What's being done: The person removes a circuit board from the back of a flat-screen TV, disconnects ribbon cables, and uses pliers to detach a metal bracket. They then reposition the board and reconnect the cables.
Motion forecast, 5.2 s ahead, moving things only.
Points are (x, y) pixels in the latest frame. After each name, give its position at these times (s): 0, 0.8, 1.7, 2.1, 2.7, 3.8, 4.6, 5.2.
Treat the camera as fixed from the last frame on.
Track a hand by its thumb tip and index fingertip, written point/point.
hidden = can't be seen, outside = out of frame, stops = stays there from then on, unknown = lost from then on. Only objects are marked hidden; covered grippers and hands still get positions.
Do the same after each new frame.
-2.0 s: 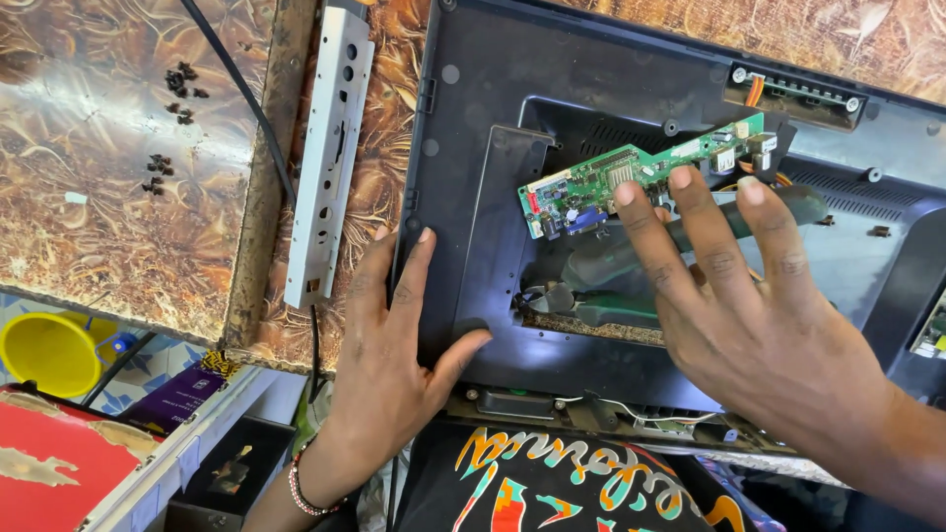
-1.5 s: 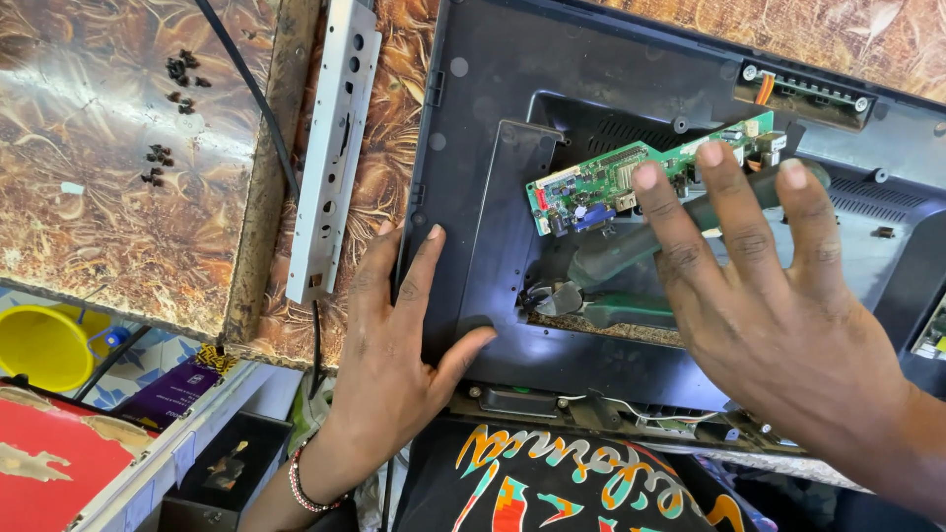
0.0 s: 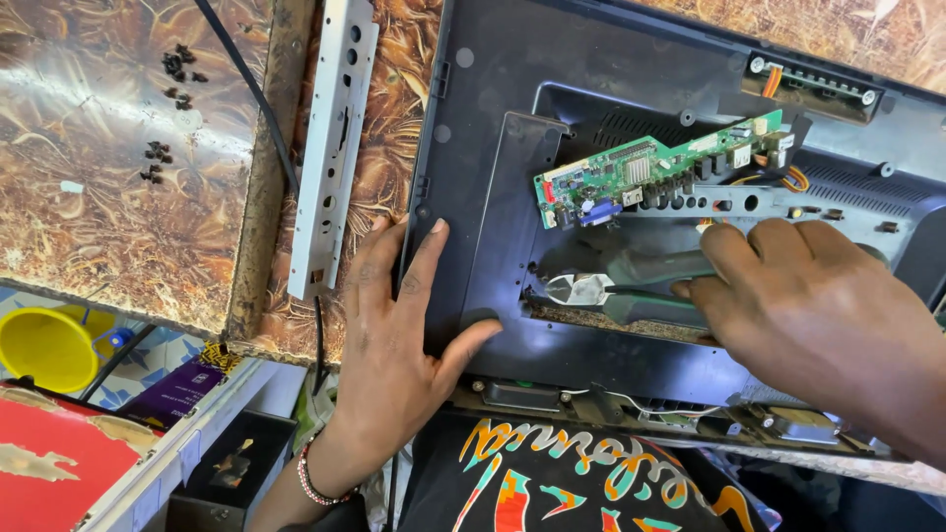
green-handled cutting pliers: (658, 288) outside outside stops
long green circuit board with blue VGA port: (661, 171) (661, 171) (661, 171) (684, 172) (679, 332) (731, 335) (664, 316) (633, 333)
black plastic strip with port holes: (746, 202) (746, 202) (746, 202) (746, 202) (746, 202) hidden (664, 439) (627, 413)
left hand: (499, 322)/(443, 228) (549, 285)/(528, 286) (511, 200)/(497, 141) (612, 224)/(624, 165) (619, 358)/(629, 306) (690, 399)/(665, 346) (616, 426)/(611, 383) (615, 429)/(639, 396)
right hand: (725, 274)/(745, 304) (910, 423)/outside outside outside (830, 362)/(791, 327) (803, 429)/(913, 353) (736, 460)/(721, 405) (694, 442)/(687, 396)

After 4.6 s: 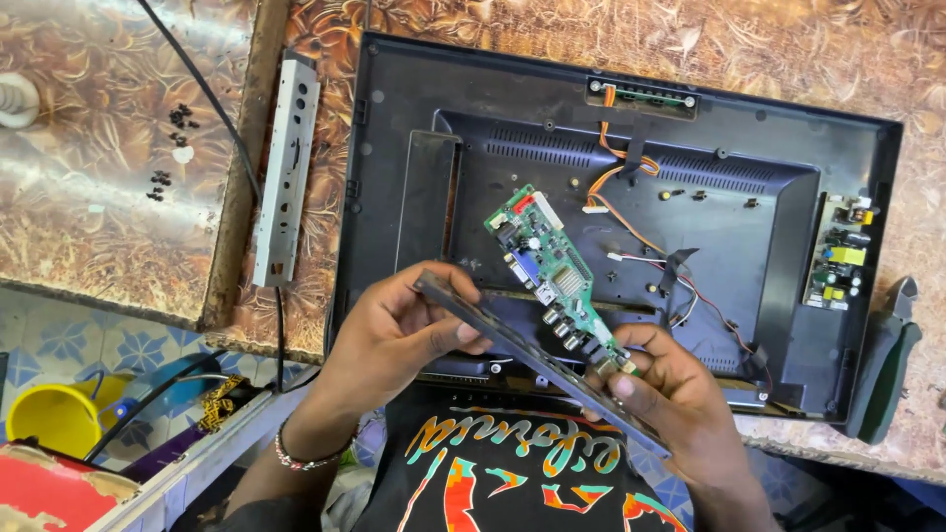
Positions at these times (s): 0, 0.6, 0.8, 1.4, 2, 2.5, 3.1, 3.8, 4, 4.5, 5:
long green circuit board with blue VGA port: (559, 281) (543, 304) (555, 289) (538, 267) (522, 263) (551, 262) (543, 253) (507, 246) (509, 244) (500, 248) (541, 251)
black plastic strip with port holes: (544, 364) (513, 346) (517, 332) (471, 286) (480, 268) (490, 266) (521, 269) (497, 258) (500, 255) (491, 264) (530, 284)
left hand: (475, 329)/(474, 301) (502, 358)/(519, 328) (516, 340)/(538, 334) (419, 237)/(487, 247) (431, 236)/(507, 206) (440, 236)/(499, 197) (506, 245)/(536, 205) (495, 251)/(500, 201) (538, 280)/(509, 211) (540, 272)/(506, 228) (550, 301)/(544, 223)
right hand: (617, 384)/(608, 345) (591, 382)/(588, 348) (611, 376)/(606, 340) (600, 359)/(590, 331) (572, 359)/(569, 298) (607, 363)/(603, 307) (588, 351)/(595, 298) (578, 364)/(573, 298) (575, 363)/(571, 299) (544, 367)/(560, 294) (560, 357)/(586, 281)

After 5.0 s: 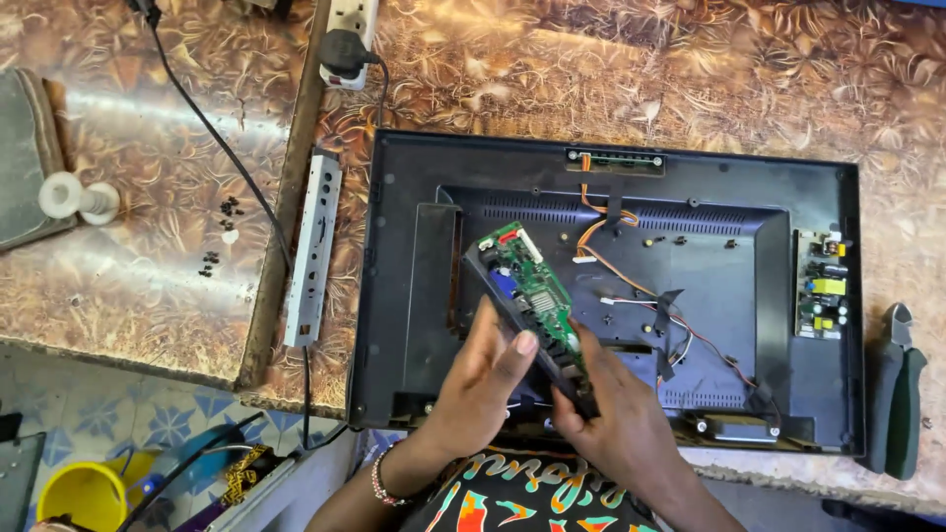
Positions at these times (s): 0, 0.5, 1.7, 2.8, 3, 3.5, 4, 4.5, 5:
long green circuit board with blue VGA port: (534, 299) (547, 350) (547, 328) (546, 328) (540, 320) (546, 332) (525, 345) (606, 312) (595, 321)
black plastic strip with port holes: (525, 328) (552, 381) (562, 351) (562, 349) (568, 349) (556, 420) (523, 387) (515, 375) (515, 357)
left hand: (532, 337)/(528, 272) (453, 363)/(484, 287) (467, 331)/(484, 275) (468, 324)/(487, 285) (459, 315)/(479, 279) (460, 318)/(478, 279) (446, 325)/(466, 317) (408, 343)/(433, 319) (448, 344)/(439, 292)
right hand: (561, 397)/(578, 323) (620, 419)/(586, 342) (624, 374)/(586, 336) (634, 354)/(592, 337) (642, 355)/(592, 327) (635, 405)/(589, 330) (593, 411)/(568, 401) (623, 411)/(619, 380) (622, 411)/(625, 367)

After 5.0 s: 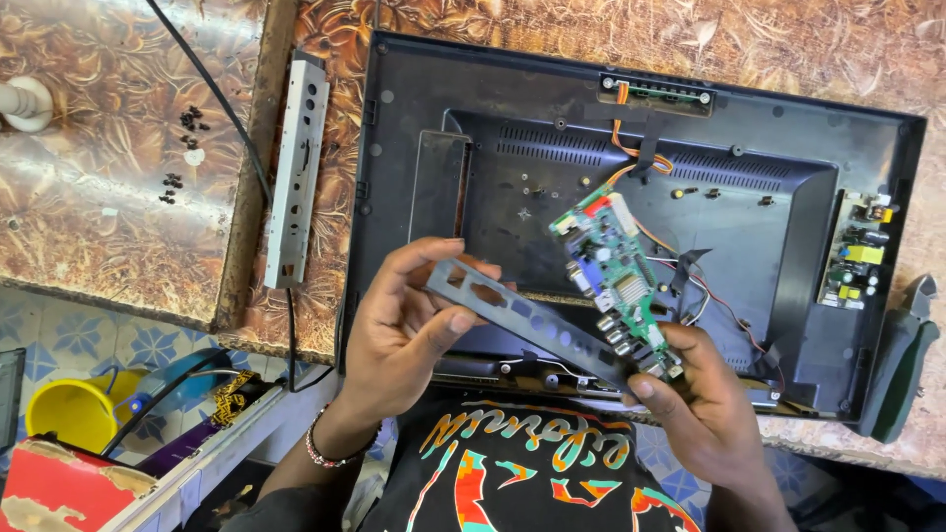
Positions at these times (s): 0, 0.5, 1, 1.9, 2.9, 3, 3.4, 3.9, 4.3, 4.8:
long green circuit board with blue VGA port: (618, 284) (552, 316) (558, 306) (571, 289) (576, 277) (576, 276) (555, 283) (549, 279) stops
black plastic strip with port holes: (535, 324) (524, 330) (533, 318) (544, 315) (552, 310) (552, 310) (545, 317) (541, 315) (544, 314) (551, 306)
left hand: (470, 314)/(460, 252) (444, 294)/(438, 240) (467, 284)/(466, 236) (469, 281)/(473, 228) (484, 288)/(487, 228) (485, 287)/(487, 227) (495, 290)/(492, 234) (490, 285)/(495, 236) (485, 278)/(487, 232) (489, 290)/(497, 218)
right hand: (641, 382)/(644, 334) (629, 369)/(616, 318) (626, 364)/(612, 314) (627, 361)/(621, 310) (635, 354)/(628, 302) (633, 356)/(627, 303) (619, 359)/(612, 306) (612, 360)/(606, 303) (601, 389)/(610, 293) (616, 349)/(609, 288)

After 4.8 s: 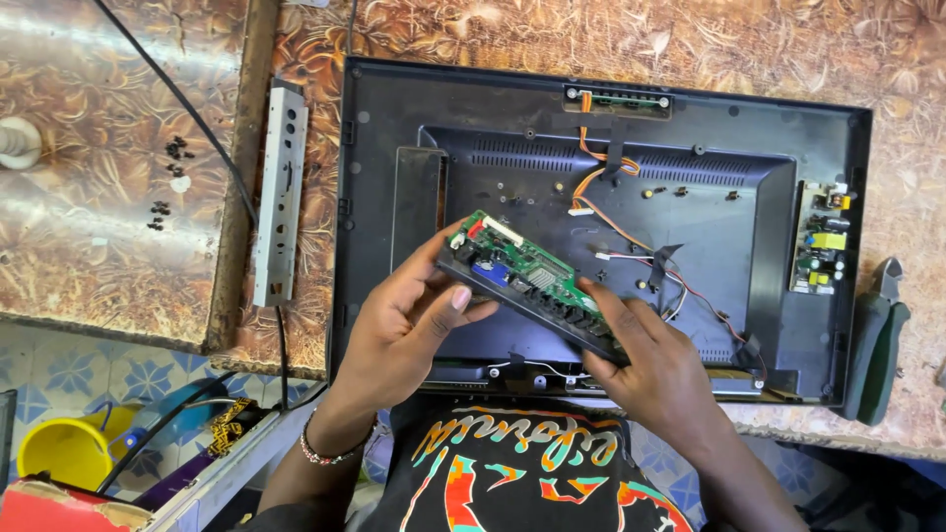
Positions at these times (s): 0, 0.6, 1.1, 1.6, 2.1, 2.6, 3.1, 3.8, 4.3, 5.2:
black plastic strip with port holes: (529, 306) (542, 298) (534, 299) (525, 299) (531, 300) (538, 295) (537, 293) (539, 291) (541, 289) (551, 288)
left hand: (464, 291)/(470, 223) (441, 281)/(490, 231) (439, 292)/(478, 244) (447, 304)/(471, 247) (462, 306)/(474, 247) (462, 297)/(475, 245) (463, 296)/(474, 244) (463, 298)/(487, 268) (469, 290)/(487, 284) (477, 297)/(480, 282)
right hand: (598, 346)/(586, 286) (594, 330)/(573, 263) (589, 319)/(561, 265) (581, 315)/(555, 265) (616, 309)/(582, 258) (637, 312)/(607, 263) (627, 302)/(601, 262) (627, 298)/(606, 277) (636, 317)/(638, 290) (647, 310)/(645, 291)

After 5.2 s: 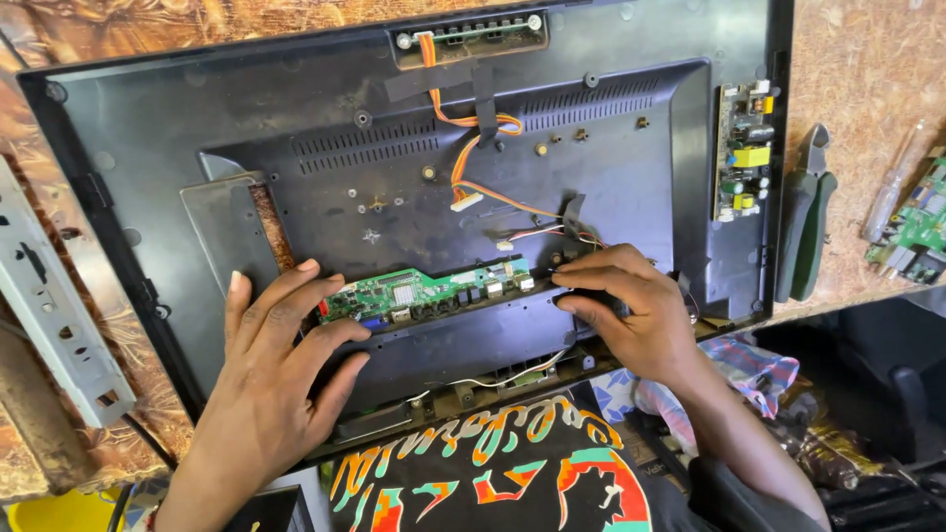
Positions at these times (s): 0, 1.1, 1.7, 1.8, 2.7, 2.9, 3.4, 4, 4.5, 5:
left hand: (361, 357)/(359, 338) (329, 357)/(325, 346) (315, 370)/(333, 352) (320, 368)/(333, 353) (410, 348)/(397, 265) (412, 346)/(398, 266) (358, 300)/(421, 272) (438, 368)/(432, 293) (419, 355)/(372, 265) (375, 358)/(317, 269)
right hand: (564, 303)/(558, 279) (570, 295)/(571, 284) (567, 294)/(567, 281) (565, 296)/(563, 280) (537, 331)/(546, 284) stops

